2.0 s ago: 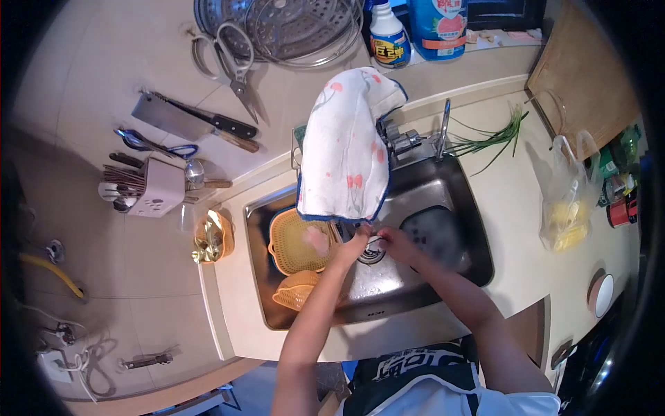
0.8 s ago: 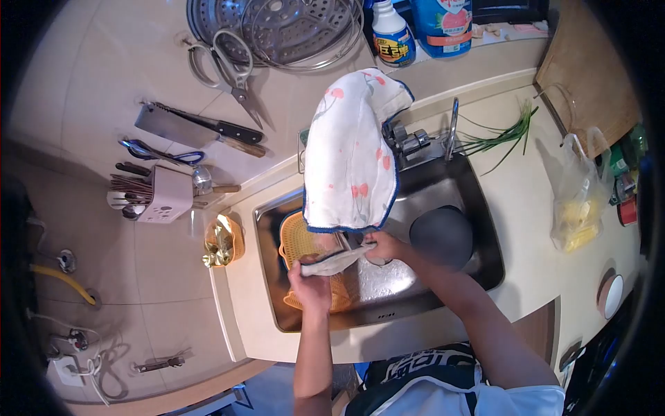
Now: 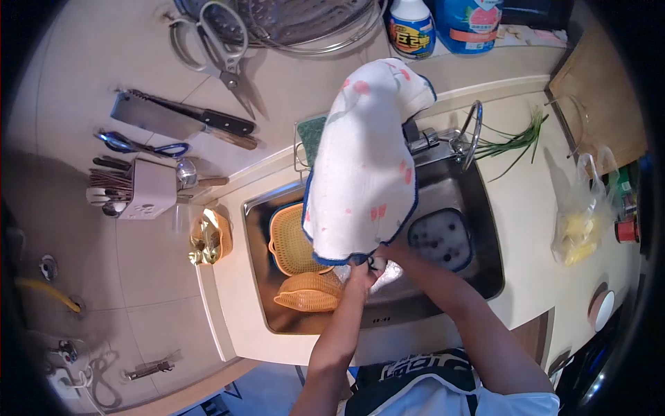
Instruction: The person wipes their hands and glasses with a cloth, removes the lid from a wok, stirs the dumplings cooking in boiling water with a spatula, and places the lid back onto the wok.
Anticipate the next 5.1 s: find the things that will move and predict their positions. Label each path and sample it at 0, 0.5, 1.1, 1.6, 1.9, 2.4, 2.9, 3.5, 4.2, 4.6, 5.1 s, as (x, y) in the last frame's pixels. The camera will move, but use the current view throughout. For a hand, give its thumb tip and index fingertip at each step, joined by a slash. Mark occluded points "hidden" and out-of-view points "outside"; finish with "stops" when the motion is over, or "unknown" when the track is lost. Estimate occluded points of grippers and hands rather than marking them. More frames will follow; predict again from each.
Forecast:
small white dishcloth with dark trim: (372, 264) (359, 272) (371, 258) hidden hidden hidden hidden hidden (378, 275) (416, 303) (340, 321)
left hand: (365, 245)/(374, 243) (358, 241)/(373, 238) (360, 243)/(371, 240) (390, 260)/(386, 251) (383, 254)/(372, 237) (378, 231)/(383, 226) (388, 280)/(389, 269) (371, 269)/(373, 259) (360, 286)/(355, 278) (370, 309)/(371, 296) (296, 320)/(302, 314)
right hand: (360, 252)/(360, 224) (353, 274)/(352, 263) (367, 248)/(369, 242) (359, 243)/(361, 239) (340, 243)/(341, 228) (433, 157)/(451, 131) (379, 270)/(365, 263) (374, 273)/(374, 267) (404, 264)/(394, 250) (458, 282)/(448, 273) (401, 304)/(399, 297)

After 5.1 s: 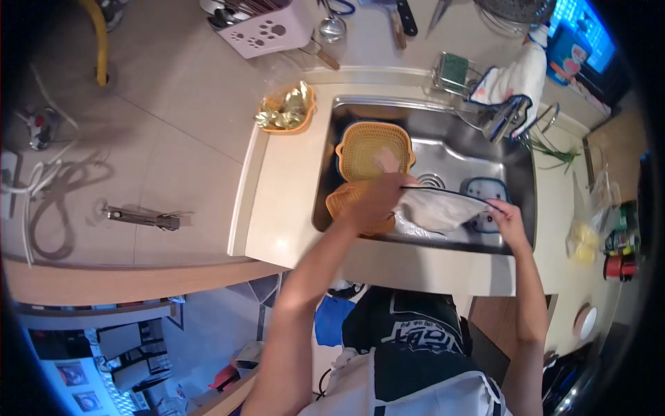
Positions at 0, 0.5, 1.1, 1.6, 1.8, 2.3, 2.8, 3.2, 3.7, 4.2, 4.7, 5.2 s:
small white dishcloth with dark trim: (441, 209) (377, 259) (300, 239) (492, 273) (541, 247) (508, 282) (558, 296) (576, 277) (546, 246) (536, 265) (533, 200) (508, 277)
clear plastic bag of corn: (587, 231) (587, 231) (587, 231) (587, 231) (587, 231) (587, 231) (586, 236) (611, 225) (597, 202) (594, 204) (586, 188) (586, 188)
left hand: (408, 190)/(416, 185) (327, 254)/(328, 236) (294, 253)/(292, 235) (503, 298)/(509, 274) (550, 266)/(560, 243) (515, 282)/(524, 282) (604, 224)/(594, 205) (626, 204)/(624, 203) (613, 181)/(610, 185) (610, 185)/(608, 188) (597, 170)/(594, 157) (531, 271)/(529, 262)
right hand: (490, 210)/(487, 206) (418, 259)/(415, 244) (302, 259)/(296, 242) (504, 296)/(506, 278) (550, 268)/(558, 252) (528, 298)/(534, 285) (574, 289)/(580, 297) (584, 269)/(592, 271) (561, 258)/(570, 250) (541, 276)/(544, 272) (541, 209)/(546, 197) (518, 286)/(531, 274)

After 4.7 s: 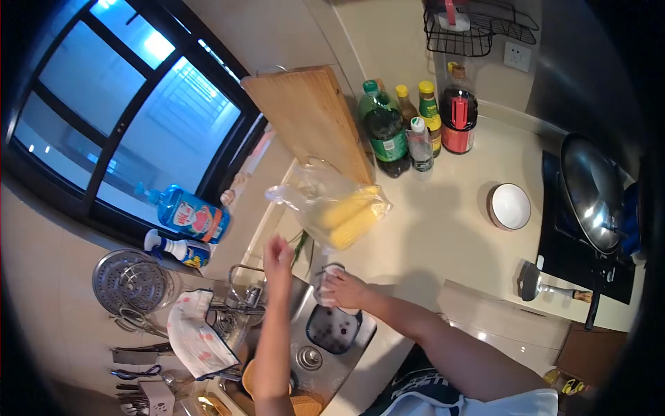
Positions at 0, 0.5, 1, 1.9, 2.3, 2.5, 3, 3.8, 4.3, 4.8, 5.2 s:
small white dishcloth with dark trim: (335, 288) (395, 341) (410, 330) (517, 332) (568, 291) stops
metal spatula with wooden handle: (553, 290) (553, 290) (553, 290) (563, 306) (610, 325) (614, 320) hidden hidden (630, 204) (630, 195) hidden
steel wok lid with black handle: (593, 193) (593, 193) (593, 193) (593, 193) (593, 193) (593, 193) (597, 196) (563, 114) (539, 118) (535, 128) (529, 135)
batch of white dumplings: hidden hidden hidden hidden hidden hidden hidden (633, 217) (610, 205) (620, 200) (635, 202)
left hand: (289, 247)/(280, 237) (373, 354)/(374, 340) (404, 342)/(410, 321) (540, 337)/(545, 314) (569, 299)/(573, 286) (562, 245)/(562, 237) (614, 177)/(614, 175) (551, 125)/(546, 119) (519, 143)/(514, 130) (512, 146)/(510, 133) (499, 145)/(498, 134)
right hand: (332, 305)/(324, 292) (390, 359)/(391, 336) (432, 347)/(432, 339) (585, 332)/(586, 324) unknown

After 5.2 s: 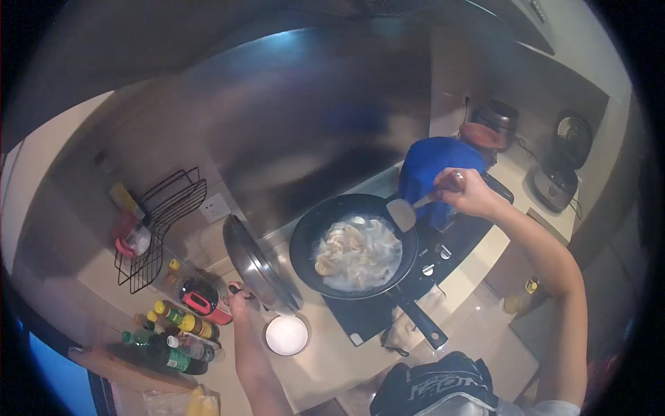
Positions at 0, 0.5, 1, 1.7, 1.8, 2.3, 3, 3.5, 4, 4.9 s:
metal spatula with wooden handle: (423, 202) (417, 220) (389, 234) (416, 174) (415, 177) (392, 214) (401, 194) (412, 181) (398, 219) (413, 199)
batch of white dumplings: (356, 254) (353, 254) (355, 252) (390, 238) (385, 242) (360, 253) (382, 244) (374, 245) (361, 248) (377, 243)
left hand: (247, 294)/(238, 288) (248, 294)/(241, 290) (355, 331)/(354, 326) (442, 329)/(441, 332) (443, 329)/(442, 333) (442, 331)/(439, 335) stops
right hand: (443, 194)/(439, 185) (441, 186)/(440, 186) (415, 219)/(410, 217) (432, 168)/(426, 161) (428, 169)/(423, 163) (417, 192)/(412, 191) (423, 170)/(419, 167) (412, 157)/(417, 157) (422, 199)/(418, 198) (439, 183)/(435, 179)

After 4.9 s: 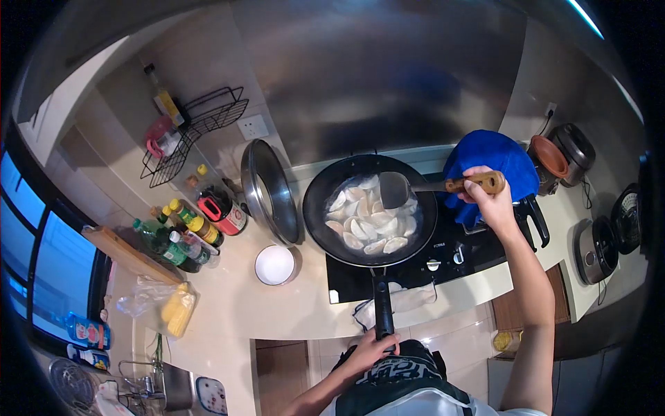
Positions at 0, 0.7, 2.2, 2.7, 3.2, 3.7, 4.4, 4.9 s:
metal spatula with wooden handle: (433, 186) (447, 217) (426, 226) (426, 227) (446, 213) (437, 220) (432, 226) (450, 219)
right hand: (468, 183)/(467, 176) (485, 240)/(487, 228) (454, 252)/(456, 240) (460, 237)/(459, 230) (484, 232)/(484, 223) (473, 239)/(474, 230) (471, 245)/(472, 235) (481, 249)/(483, 239)

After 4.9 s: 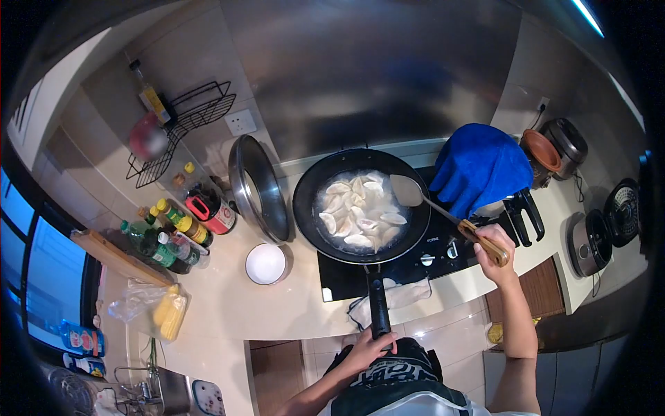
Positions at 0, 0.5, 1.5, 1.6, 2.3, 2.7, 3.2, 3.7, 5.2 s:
metal spatula with wooden handle: (446, 214) (445, 222) (436, 234) (435, 235) (425, 245) (414, 254) (411, 257) (420, 246) (376, 238)
right hand: (478, 245)/(480, 234) (494, 248)/(495, 237) (472, 245)/(475, 238) (473, 248)/(476, 239) (463, 278)/(466, 265) (452, 296)/(454, 286) (447, 299)/(450, 290) (465, 261)/(466, 252) (418, 264)/(421, 253)

